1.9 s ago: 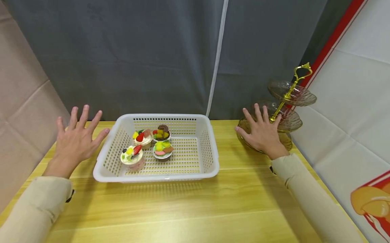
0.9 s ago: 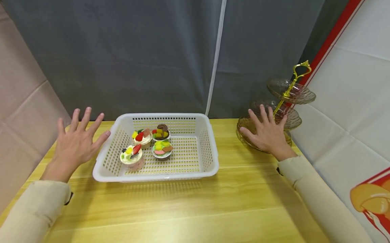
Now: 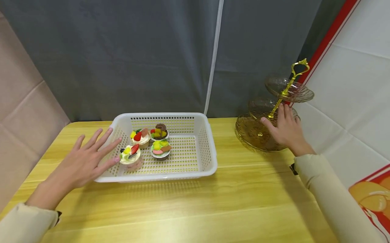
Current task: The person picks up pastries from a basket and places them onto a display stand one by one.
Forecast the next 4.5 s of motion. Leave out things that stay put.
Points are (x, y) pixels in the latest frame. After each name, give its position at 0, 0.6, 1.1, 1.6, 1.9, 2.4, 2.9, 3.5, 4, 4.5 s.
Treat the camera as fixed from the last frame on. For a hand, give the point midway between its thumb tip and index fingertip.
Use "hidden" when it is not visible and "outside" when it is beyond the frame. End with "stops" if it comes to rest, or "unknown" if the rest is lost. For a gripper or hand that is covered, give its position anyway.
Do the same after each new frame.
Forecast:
three-tier amber glass display stand with gold handle: (274, 111) (274, 111) (273, 111) (273, 111) (272, 114) (272, 114) (268, 117) (265, 120) (257, 121) (249, 122)
left hand: (117, 151) (114, 166) (111, 174) stops
right hand: (274, 110) (276, 100) (277, 97) (278, 93) (275, 97) (274, 99) (269, 102) (266, 107) unknown

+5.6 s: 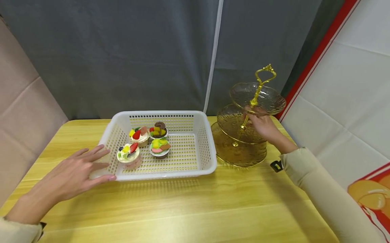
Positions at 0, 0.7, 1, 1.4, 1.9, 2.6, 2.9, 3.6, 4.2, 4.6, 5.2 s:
right hand: (245, 112) (229, 124) (209, 128) (191, 133) (176, 138) (164, 141) (162, 140) (158, 143) (155, 144) (155, 146) (153, 150)

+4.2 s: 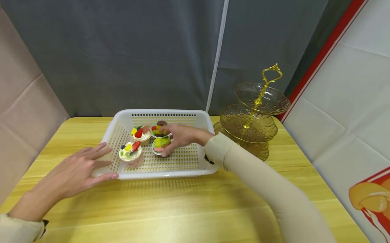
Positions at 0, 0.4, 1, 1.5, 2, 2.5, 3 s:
green-frosted cupcake with yellow fruit and pink biscuit: (161, 146) (161, 146) (159, 148) (159, 149) (158, 145) (154, 139) hidden
right hand: (158, 143) (157, 145) (155, 149) (156, 150) (155, 147) (151, 139) unknown

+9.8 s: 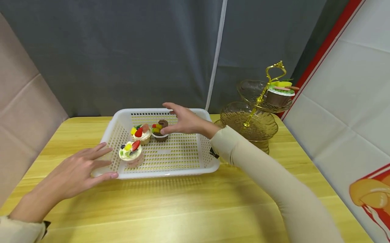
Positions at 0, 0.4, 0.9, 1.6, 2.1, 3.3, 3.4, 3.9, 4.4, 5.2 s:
chocolate cupcake with fruit topping: (160, 130) (160, 130) (160, 130) (160, 130) (158, 130) (157, 130) (157, 129) (156, 126) (159, 121) (170, 122)
right hand: (160, 117) (158, 122) (159, 125) (159, 128) (157, 129) (155, 129) (155, 128) (153, 125) (155, 119) (167, 119)

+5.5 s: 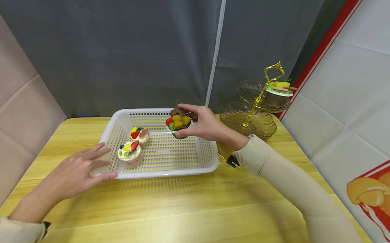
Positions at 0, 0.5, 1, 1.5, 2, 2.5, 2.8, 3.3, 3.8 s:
chocolate cupcake with fruit topping: (179, 122) (198, 116) (223, 109) (245, 93) (264, 85) (263, 90) (261, 92) (260, 92) hidden
right hand: (176, 119) (196, 112) (223, 103) (246, 89) (265, 81) (263, 86) (262, 88) (260, 89) unknown

